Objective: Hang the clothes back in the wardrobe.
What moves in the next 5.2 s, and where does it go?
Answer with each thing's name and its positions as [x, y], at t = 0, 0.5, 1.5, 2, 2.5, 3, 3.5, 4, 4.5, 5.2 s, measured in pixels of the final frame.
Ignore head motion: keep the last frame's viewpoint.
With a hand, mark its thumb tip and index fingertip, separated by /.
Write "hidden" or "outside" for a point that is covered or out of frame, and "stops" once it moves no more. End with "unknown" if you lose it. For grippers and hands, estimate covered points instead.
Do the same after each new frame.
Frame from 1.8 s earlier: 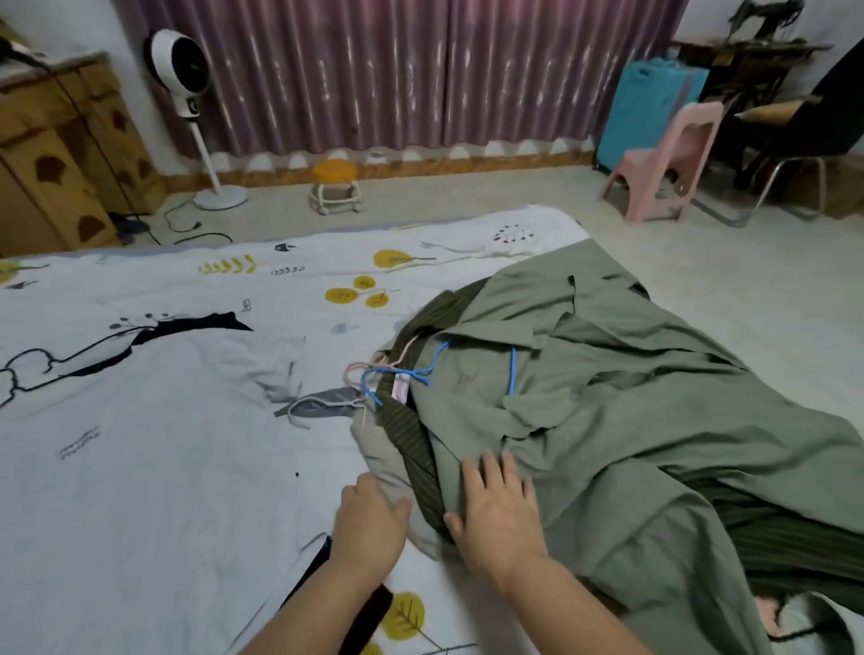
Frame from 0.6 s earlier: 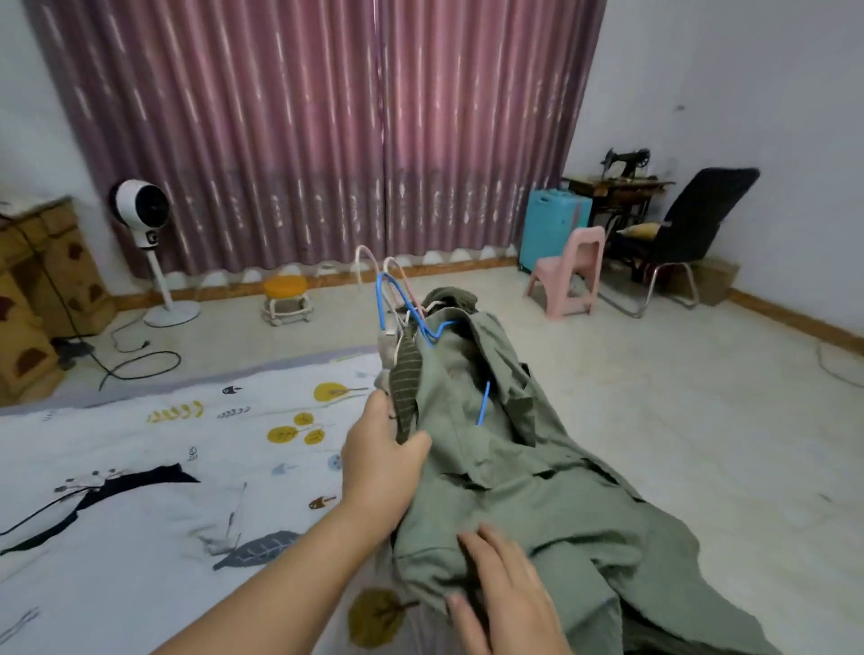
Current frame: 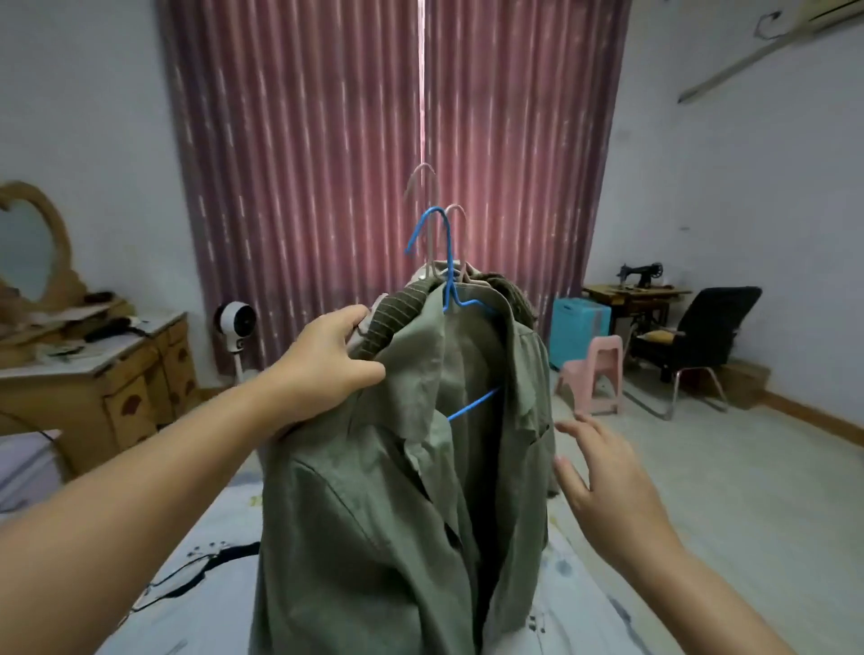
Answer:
bunch of olive, striped and pale shirts on hangers: [412, 479] outside hidden hidden hidden hidden hidden hidden hidden hidden
right hand: [552, 444]/[552, 407] [177, 458]/[262, 268] unknown

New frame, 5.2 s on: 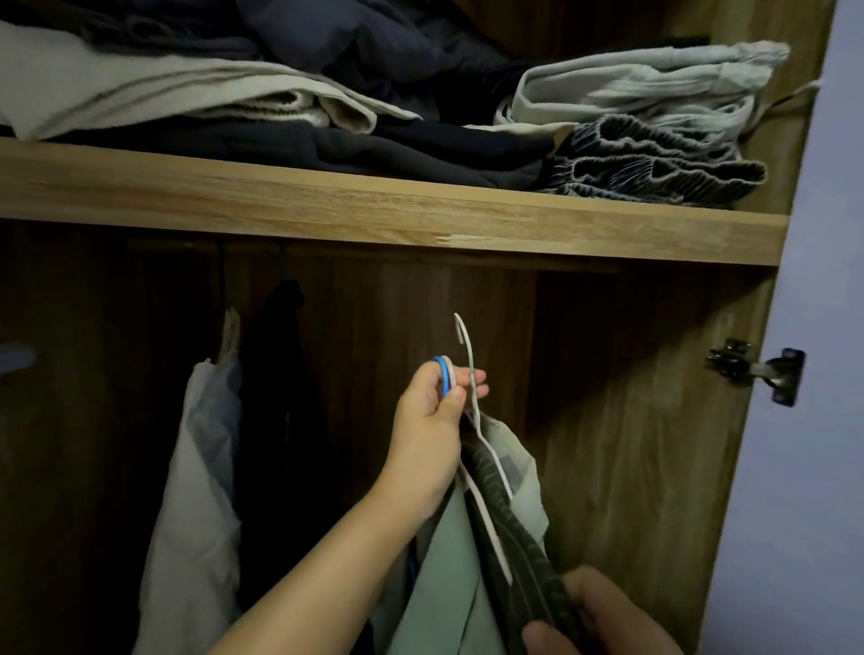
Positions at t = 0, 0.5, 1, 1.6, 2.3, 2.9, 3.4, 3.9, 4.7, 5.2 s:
bunch of olive, striped and pale shirts on hangers: [473, 560] hidden hidden [386, 419] [398, 420] [398, 414] [391, 413] [403, 404] [431, 396] [413, 420]

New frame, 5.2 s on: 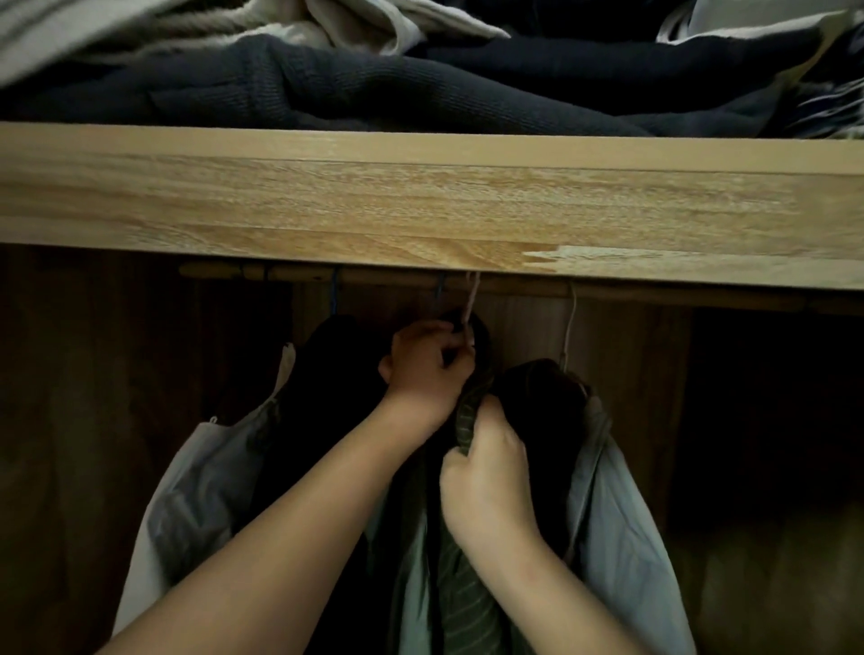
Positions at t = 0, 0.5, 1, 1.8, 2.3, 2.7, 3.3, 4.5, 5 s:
bunch of olive, striped and pale shirts on hangers: [479, 567] [469, 556] [407, 552] [429, 617] [390, 640] outside outside hidden hidden
left hand: [468, 348]/[468, 344] [445, 406]/[431, 389] [342, 388]/[347, 382] [368, 479]/[363, 417] [298, 646]/[308, 587] outside unknown
right hand: [461, 443]/[448, 407] [437, 459]/[437, 435] [348, 451]/[339, 408] [589, 493]/[624, 450] [393, 494]/[396, 441] [337, 565]/[385, 489] unknown

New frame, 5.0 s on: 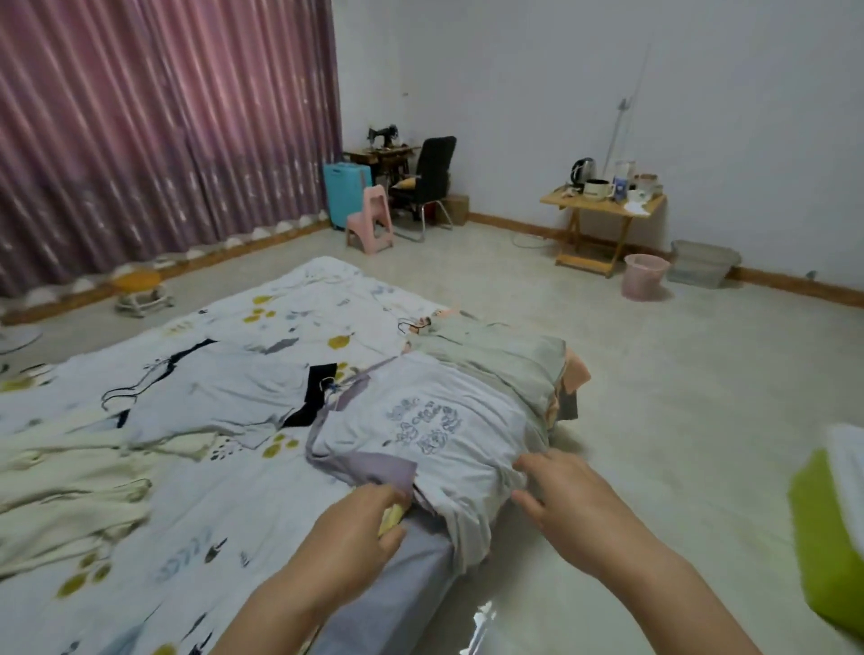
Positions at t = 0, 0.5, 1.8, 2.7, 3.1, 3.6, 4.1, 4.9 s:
mint and peach tops on hangers: [497, 357] [497, 357] [497, 357] [497, 357] [458, 346] [483, 315] [537, 290] [682, 328]
left hand: [410, 511]/[412, 483] [408, 408]/[402, 392] [421, 306]/[416, 307] [417, 335]/[409, 339] [425, 329]/[420, 335] [457, 288]/[451, 291] [508, 252]/[504, 249] [658, 222]/[657, 223]
right hand: [505, 474]/[503, 451] [476, 376]/[471, 365] [456, 289]/[454, 289] [435, 321]/[429, 310] [446, 314]/[445, 314] [494, 282]/[492, 275] [557, 237]/[560, 235] [751, 229]/[747, 229]

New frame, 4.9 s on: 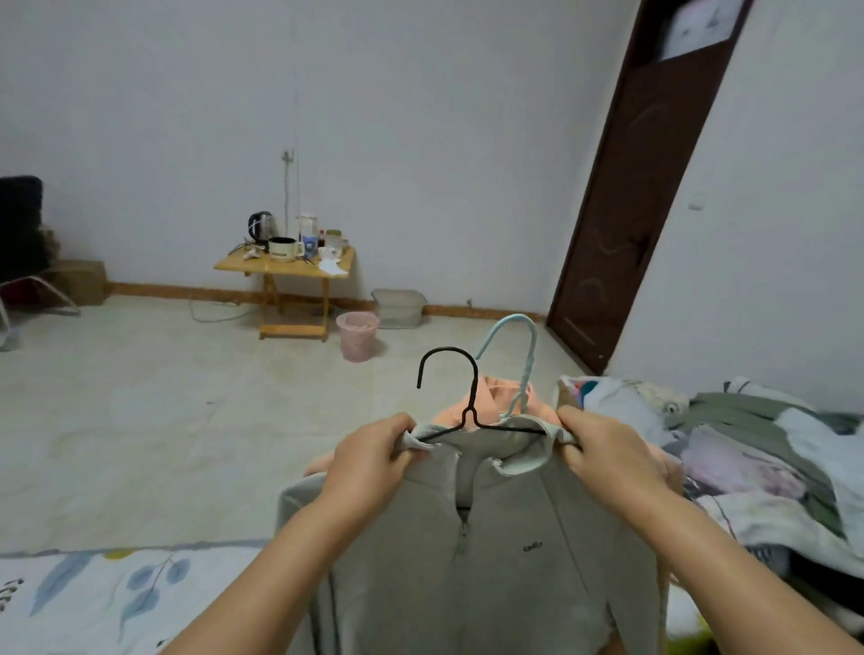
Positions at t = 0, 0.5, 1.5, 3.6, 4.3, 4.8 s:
mint and peach tops on hangers: [486, 554] outside hidden hidden hidden hidden
left hand: [420, 433]/[414, 427] [769, 555]/[738, 503] unknown
right hand: [558, 428]/[562, 439] outside unknown

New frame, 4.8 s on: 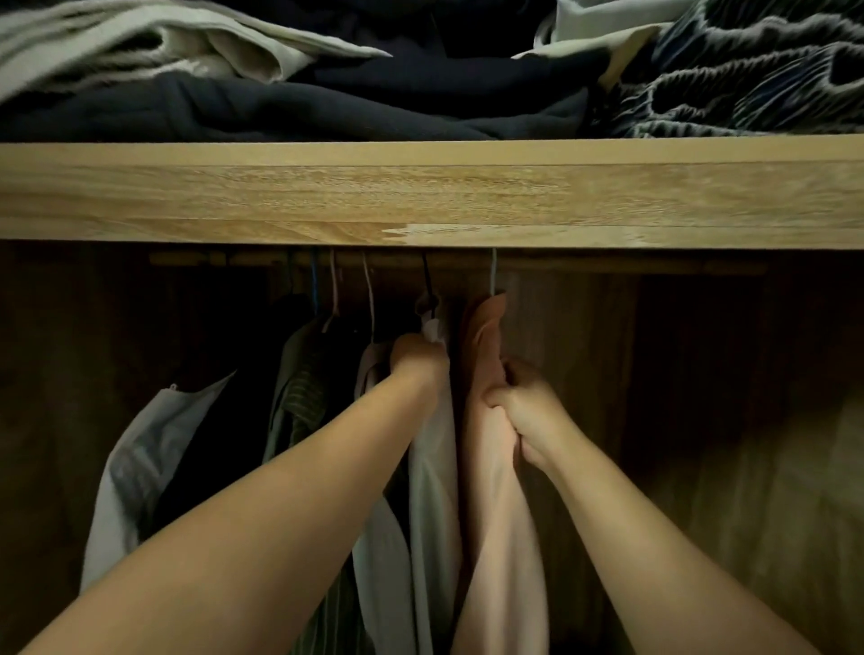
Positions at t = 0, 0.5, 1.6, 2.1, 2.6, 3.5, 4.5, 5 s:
mint and peach tops on hangers: [473, 493] [477, 516] outside outside outside hidden hidden hidden
left hand: [419, 343]/[401, 322] [456, 387]/[448, 364] outside unknown
right hand: [482, 402]/[493, 359] [466, 409]/[454, 395] outside unknown

